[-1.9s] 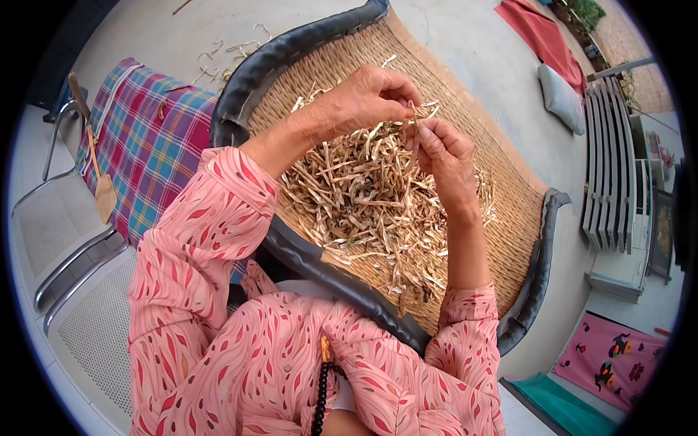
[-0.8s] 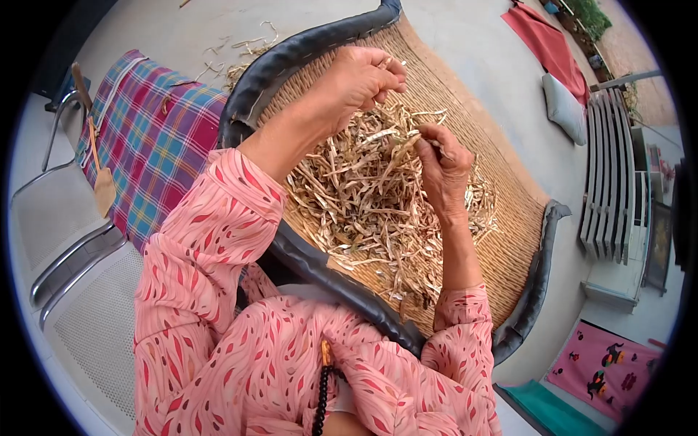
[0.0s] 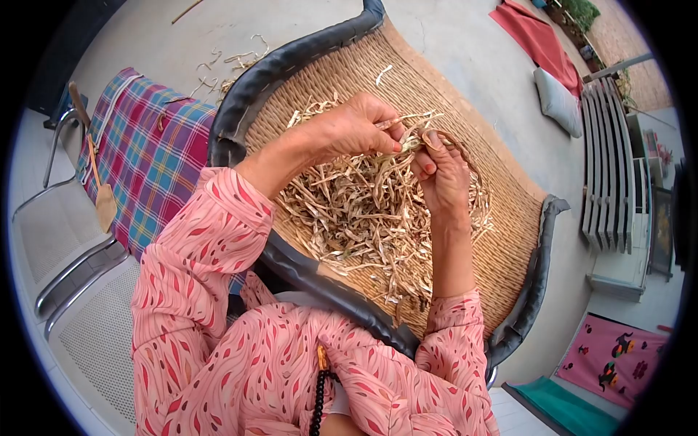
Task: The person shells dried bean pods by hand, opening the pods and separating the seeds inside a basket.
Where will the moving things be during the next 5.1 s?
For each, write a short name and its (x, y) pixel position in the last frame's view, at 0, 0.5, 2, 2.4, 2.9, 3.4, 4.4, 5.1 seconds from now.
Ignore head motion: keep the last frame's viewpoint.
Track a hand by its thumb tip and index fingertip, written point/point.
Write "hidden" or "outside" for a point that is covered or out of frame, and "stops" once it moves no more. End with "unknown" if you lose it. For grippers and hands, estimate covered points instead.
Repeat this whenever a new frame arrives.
green bean pod: (417, 135) (417, 138) (414, 146) (400, 142) (404, 149) (404, 154) (405, 154) (410, 155)
left hand: (404, 149)/(399, 145) (401, 151)/(392, 151) (403, 151)/(393, 154) (405, 134)/(396, 133) (393, 150)/(393, 144) (391, 158)/(391, 154) (412, 147)/(405, 148) (414, 146)/(409, 151)
right hand: (433, 135)/(428, 131) (422, 137)/(418, 131) (413, 152)/(420, 134) (409, 154)/(419, 131) (408, 151)/(420, 129) (401, 159)/(410, 136) (415, 153)/(423, 129) (422, 154)/(423, 134)

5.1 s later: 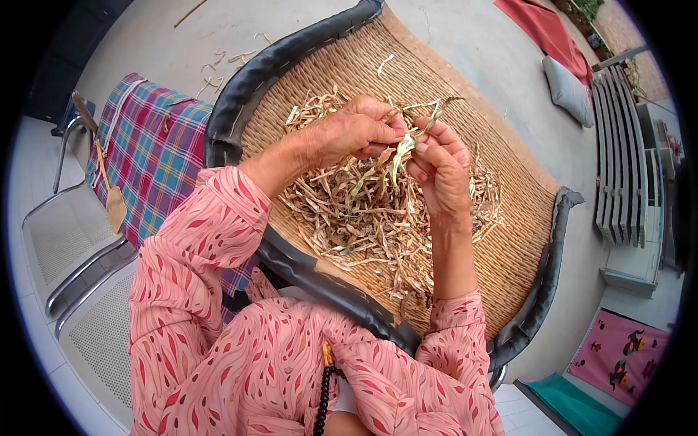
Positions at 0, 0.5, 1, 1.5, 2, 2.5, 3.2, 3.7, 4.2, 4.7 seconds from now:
green bean pod: (406, 145) (405, 143) (412, 140) (408, 142) (405, 143) (409, 140) (411, 140) (404, 139) (410, 108) (373, 73)
left hand: (409, 136)/(405, 141) (407, 146)/(393, 149) (410, 141)/(397, 145) (405, 140)/(400, 146) (403, 138)/(398, 140) (413, 141)/(401, 142) (413, 137)/(401, 140) (395, 153)/(396, 143) (397, 118)/(393, 121) (372, 89)/(371, 82)
right hand: (420, 144)/(420, 123) (413, 146)/(413, 128) (423, 143)/(422, 127) (421, 146)/(421, 128) (410, 147)/(412, 131) (416, 144)/(417, 130) (419, 146)/(419, 128) (416, 140)/(418, 126) (413, 135)/(415, 129) (383, 161)/(386, 158)

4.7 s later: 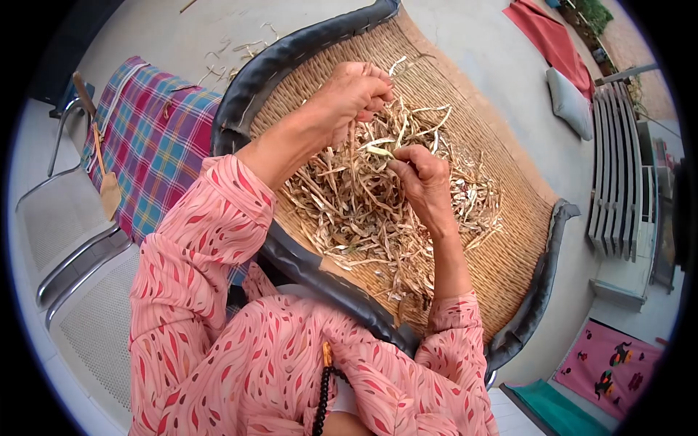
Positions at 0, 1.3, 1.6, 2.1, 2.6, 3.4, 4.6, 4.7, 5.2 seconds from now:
green bean pod: (393, 74) (371, 26) (366, 47) outside (369, 72) (407, 120) hidden hidden hidden
bunch of dried tan bean pods: (353, 131) (342, 112) (347, 112) (327, 70) (368, 132) hidden (408, 105) stops
left hand: (391, 90)/(389, 83) (362, 27)/(369, 42) (375, 29)/(386, 47) outside/(317, 6) (363, 47)/(380, 63) (378, 134)/(372, 129) (424, 116)/(415, 116) (419, 115)/(413, 117) (418, 114)/(411, 118)
right hand: (394, 163)/(397, 160) (388, 146)/(382, 150) (392, 149)/(387, 154) (374, 139)/(386, 115) (416, 119)/(410, 115) (427, 131)/(424, 128) (415, 133)/(411, 142) stops

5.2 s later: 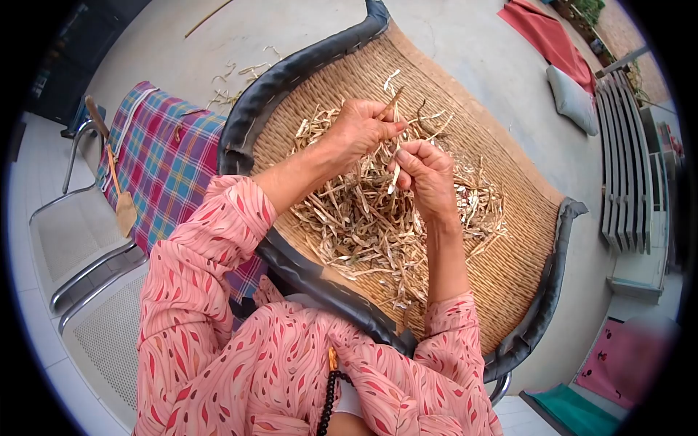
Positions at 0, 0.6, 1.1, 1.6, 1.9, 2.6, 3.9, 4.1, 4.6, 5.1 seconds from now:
bunch of dried tan bean pods: (394, 122) (399, 124) (396, 123) (395, 121) (408, 125) (420, 135) (408, 136) (410, 132) (392, 119) (398, 126)
left hand: (405, 126)/(399, 131) (404, 131)/(402, 132) (404, 128)/(403, 132) (399, 129)/(400, 135) (406, 141)/(401, 149) (408, 154)/(398, 159) (406, 148)/(396, 149) (413, 149)/(410, 154) (399, 126)/(401, 129) (408, 138)/(403, 146)
right hand: (400, 148)/(397, 150) (402, 149)/(401, 151) (399, 154)/(397, 161) (396, 153)/(394, 159) (413, 139)/(412, 134) (423, 144)/(417, 146) (415, 148)/(413, 151) (416, 146)/(412, 144) (412, 148)/(408, 144) (408, 157)/(406, 155)

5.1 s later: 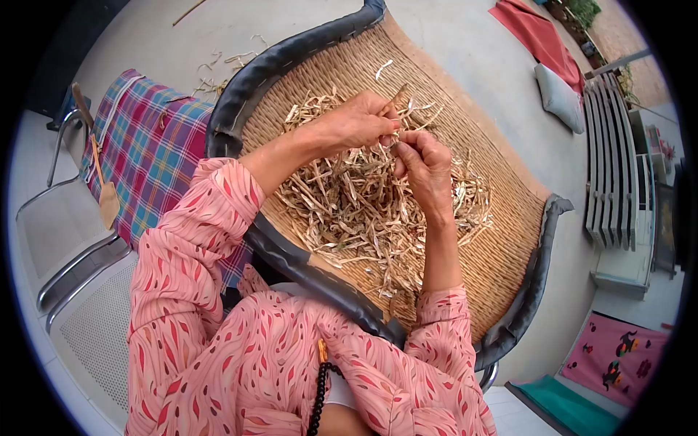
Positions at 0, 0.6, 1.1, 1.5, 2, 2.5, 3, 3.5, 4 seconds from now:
bunch of dried tan bean pods: (390, 114) (395, 110) (393, 111) (394, 103) (372, 78) (394, 106) (376, 81) (379, 87) (393, 108)
curled olive-brown bean pod: hidden hidden hidden hidden hidden hidden hidden (407, 151) (409, 130)
left hand: (401, 126)/(395, 134) (394, 126)/(386, 132) (391, 125)/(382, 132) (392, 113)/(377, 127) (382, 94)/(380, 108) (404, 125)/(394, 134) (388, 98)/(383, 109) (395, 102)/(380, 114) (405, 137)/(403, 138)
right hand: (400, 145)/(397, 143) (401, 145)/(398, 145) (395, 143)/(394, 143) (402, 132)/(402, 135) (379, 156)/(381, 159) (410, 133)/(409, 138) (377, 191)/(395, 192) (411, 156)/(410, 165) (409, 137)/(405, 144)

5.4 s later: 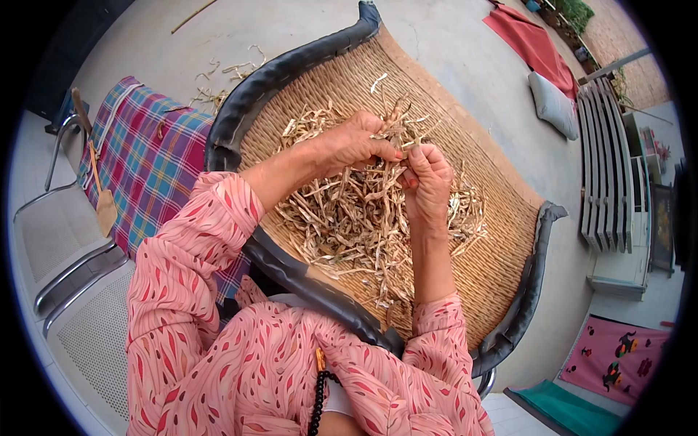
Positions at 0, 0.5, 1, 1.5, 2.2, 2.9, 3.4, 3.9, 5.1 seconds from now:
bunch of dried tan bean pods: (390, 129) (393, 129) (389, 134) (386, 118) (390, 138) (382, 127) (381, 110) (389, 125) (391, 152)
curled olive-brown bean pod: (409, 145) (412, 143) (411, 139) (409, 137) (396, 148) (407, 159) (412, 149) hidden hidden
left hand: (402, 156)/(397, 151) (407, 153)/(402, 147) (398, 153)/(393, 151) (396, 142)/(394, 141) (385, 156)/(390, 151) (390, 148)/(390, 147) (394, 132)/(396, 133) (411, 146)/(402, 140) (388, 151)/(390, 147)
right hand: (417, 147)/(415, 154) (418, 144)/(416, 148) (414, 151)/(410, 150) (410, 148)/(404, 151) (398, 158)/(399, 161) (413, 155)/(409, 158) (415, 155)/(412, 157) (399, 162)/(399, 163) (393, 162)/(397, 165)

